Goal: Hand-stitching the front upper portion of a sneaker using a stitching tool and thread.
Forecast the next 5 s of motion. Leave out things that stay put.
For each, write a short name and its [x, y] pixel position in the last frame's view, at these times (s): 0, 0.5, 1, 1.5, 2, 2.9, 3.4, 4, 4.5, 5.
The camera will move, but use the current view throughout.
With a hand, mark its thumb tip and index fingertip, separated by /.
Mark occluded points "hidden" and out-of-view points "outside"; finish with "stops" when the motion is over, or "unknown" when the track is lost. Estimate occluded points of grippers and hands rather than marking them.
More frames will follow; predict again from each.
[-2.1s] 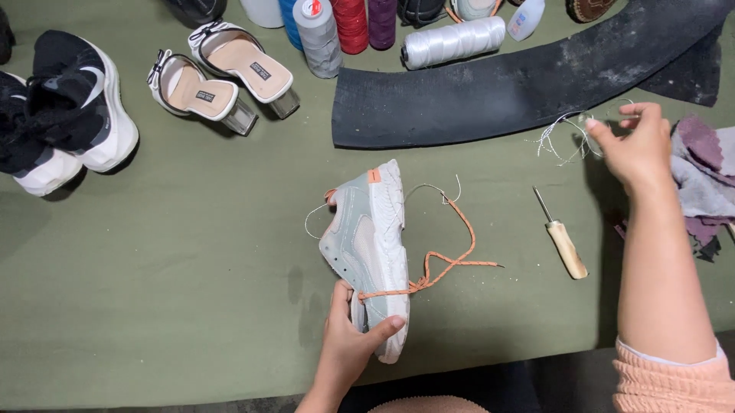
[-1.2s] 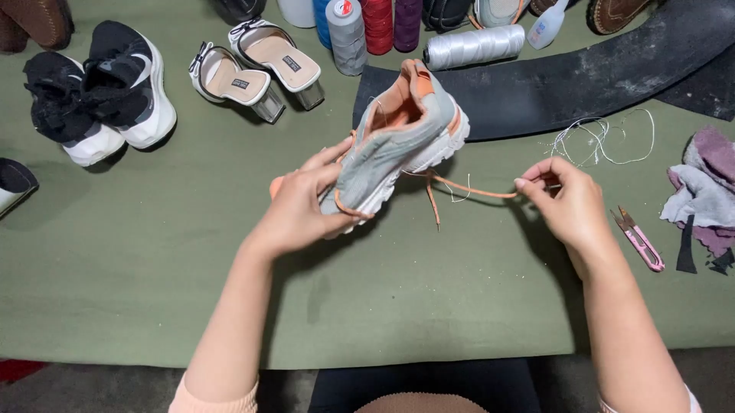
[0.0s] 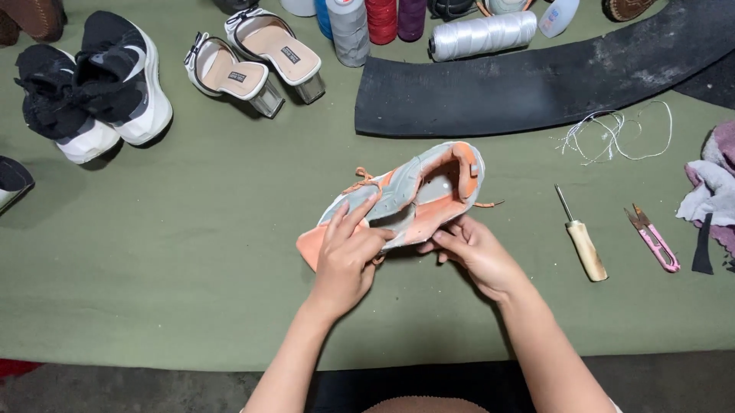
grey and orange sneaker: [404, 201] [382, 212] [379, 225] [388, 252] [384, 251] [385, 247] [391, 250] [409, 203] [389, 212] [424, 237]
wooden-handled stitching awl: [583, 243] [583, 243] [583, 243] [583, 243] [583, 243] [571, 227] [577, 235] [523, 284] [420, 219] [435, 278]
left hand: [384, 246]/[380, 256] [382, 276]/[368, 243] [383, 290]/[369, 264] [386, 308]/[374, 268] [345, 260]/[349, 248] [345, 210]/[356, 193] [369, 202]/[391, 197] [345, 201]/[339, 213] [346, 217]/[346, 211] [354, 246]/[366, 229]
right hand: [433, 235]/[427, 215] [463, 258]/[455, 271] [430, 268]/[427, 278] [431, 269]/[428, 265] [422, 259]/[424, 259] [579, 222]/[591, 205] [571, 236]/[579, 225] [522, 295]/[512, 258] [422, 226]/[409, 210] [438, 287]/[438, 274]

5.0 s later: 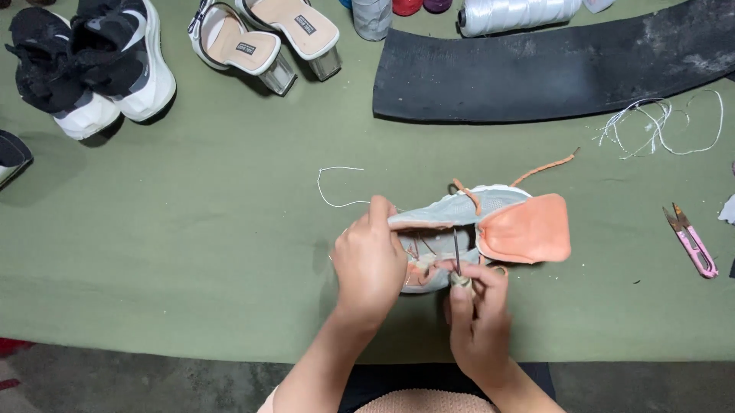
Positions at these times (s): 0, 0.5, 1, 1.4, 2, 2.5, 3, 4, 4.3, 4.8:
grey and orange sneaker: [448, 235] [469, 222] [466, 230] [472, 186] [463, 168] [449, 162] [447, 158] [444, 158] [449, 160] [453, 161]
wooden-handled stitching awl: [461, 281] [476, 303] [463, 319] [446, 245] [438, 196] [431, 176] [426, 170] stops
left hand: [372, 241]/[386, 224] [402, 253]/[422, 247] [391, 256]/[421, 218] [396, 187]/[410, 173] [395, 149]/[398, 154] [398, 135]/[393, 146] [398, 133]/[396, 144] [404, 140]/[398, 146] [403, 146]/[392, 147] [398, 142]/[390, 148]
right hand: [462, 290]/[463, 276] [477, 310]/[473, 291] [459, 320]/[457, 300] [442, 241]/[436, 225] [441, 214]/[437, 197] [436, 197]/[432, 180] [431, 193]/[431, 178] [419, 195]/[432, 175] [421, 195]/[431, 174] [425, 191]/[432, 174]

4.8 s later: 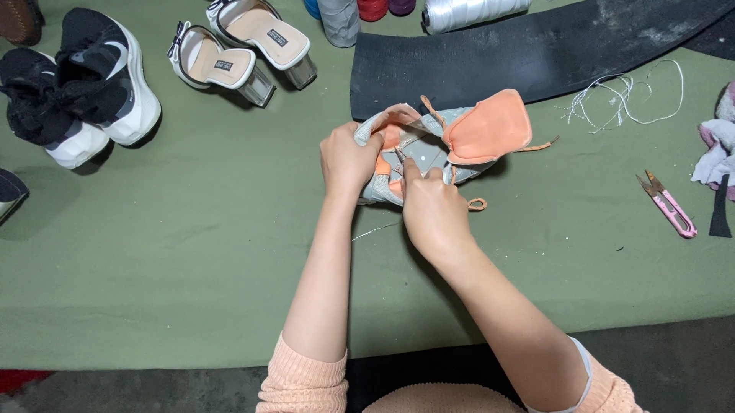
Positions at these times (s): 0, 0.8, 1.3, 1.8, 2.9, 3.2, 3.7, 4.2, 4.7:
grey and orange sneaker: [430, 151] [438, 186] [434, 159] [428, 152] stops
wooden-handled stitching awl: [404, 163] [405, 173] [406, 180] [400, 160] [399, 158] [399, 157] [398, 156] hidden hidden
left hand: [375, 138]/[369, 146] [401, 221]/[392, 199] [376, 163]/[370, 159] [374, 136]/[365, 144] [375, 135]/[366, 145] [375, 136]/[366, 145] [379, 141]/[365, 148] stops
right hand: [406, 183]/[412, 166] [430, 249]/[432, 246] [413, 202]/[411, 174] [408, 180]/[405, 164] [410, 180]/[404, 164] [410, 181]/[404, 163] [407, 185]/[402, 165] [404, 182]/[402, 164] [409, 167]/[399, 162]

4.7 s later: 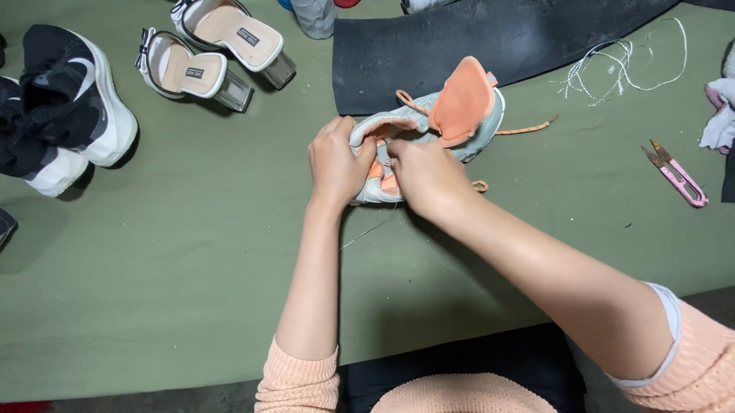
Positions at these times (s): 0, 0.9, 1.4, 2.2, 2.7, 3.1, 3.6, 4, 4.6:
grey and orange sneaker: [423, 140] [417, 147] [417, 145] [419, 144] [425, 143] [427, 144] [432, 151] [429, 150] [435, 154]
left hand: [370, 140]/[354, 143] [367, 133]/[350, 142] [367, 132]/[352, 139] [367, 133]/[352, 143] [370, 137]/[355, 143] [369, 138]/[354, 143] [369, 137]/[355, 143] [371, 138]/[355, 142] [381, 162]/[362, 166]
right hand: [401, 161]/[390, 156] [413, 170]/[400, 162] [410, 169]/[398, 161] [408, 173]/[401, 173] [400, 159]/[390, 158] [400, 167]/[393, 152] [393, 163]/[391, 150] [394, 158]/[391, 149] [402, 192]/[400, 174]

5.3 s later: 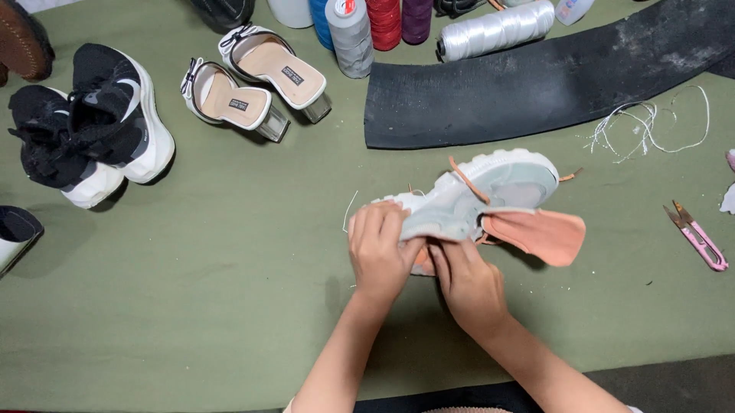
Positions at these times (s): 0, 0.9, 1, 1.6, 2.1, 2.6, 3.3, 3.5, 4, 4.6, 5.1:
grey and orange sneaker: [465, 210] [447, 188] [449, 188] [449, 185] [450, 186] [451, 186] [439, 194] stops
wooden-handled stitching awl: hidden [427, 206] [418, 194] [414, 187] [423, 197] [432, 208] [452, 222] stops
left hand: [417, 219]/[405, 217] [401, 178]/[384, 186] [400, 178]/[383, 185] [397, 179]/[380, 186] [400, 180]/[382, 186] [401, 183]/[384, 189] [314, 26]/[302, 53] [202, 8]/[203, 39] [95, 57]/[115, 67] [156, 48]/[172, 50] outside
right hand: [437, 250]/[436, 238] [427, 223]/[424, 201] [426, 217]/[424, 196] [432, 217]/[420, 193] [425, 210]/[421, 193] [430, 210]/[423, 194] outside outside outside outside unknown

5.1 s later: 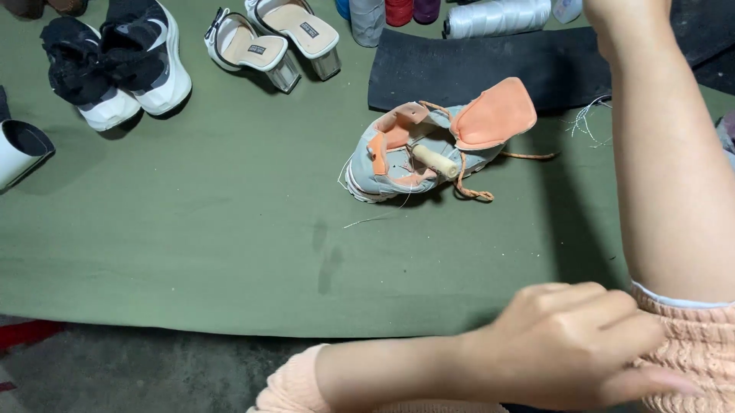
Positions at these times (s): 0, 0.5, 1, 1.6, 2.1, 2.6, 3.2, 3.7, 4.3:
grey and orange sneaker: [425, 148] [425, 148] [428, 147] [455, 204] [459, 203] [461, 206] [455, 196] [454, 162] [458, 181]
left hand: [687, 380]/[622, 346] [625, 396]/[617, 406] [391, 143]/[380, 132] [430, 240]/[420, 220] [421, 188]/[426, 184] [418, 197]/[421, 197] [401, 195]/[408, 201] [404, 153]/[408, 161] [411, 172]/[417, 179]

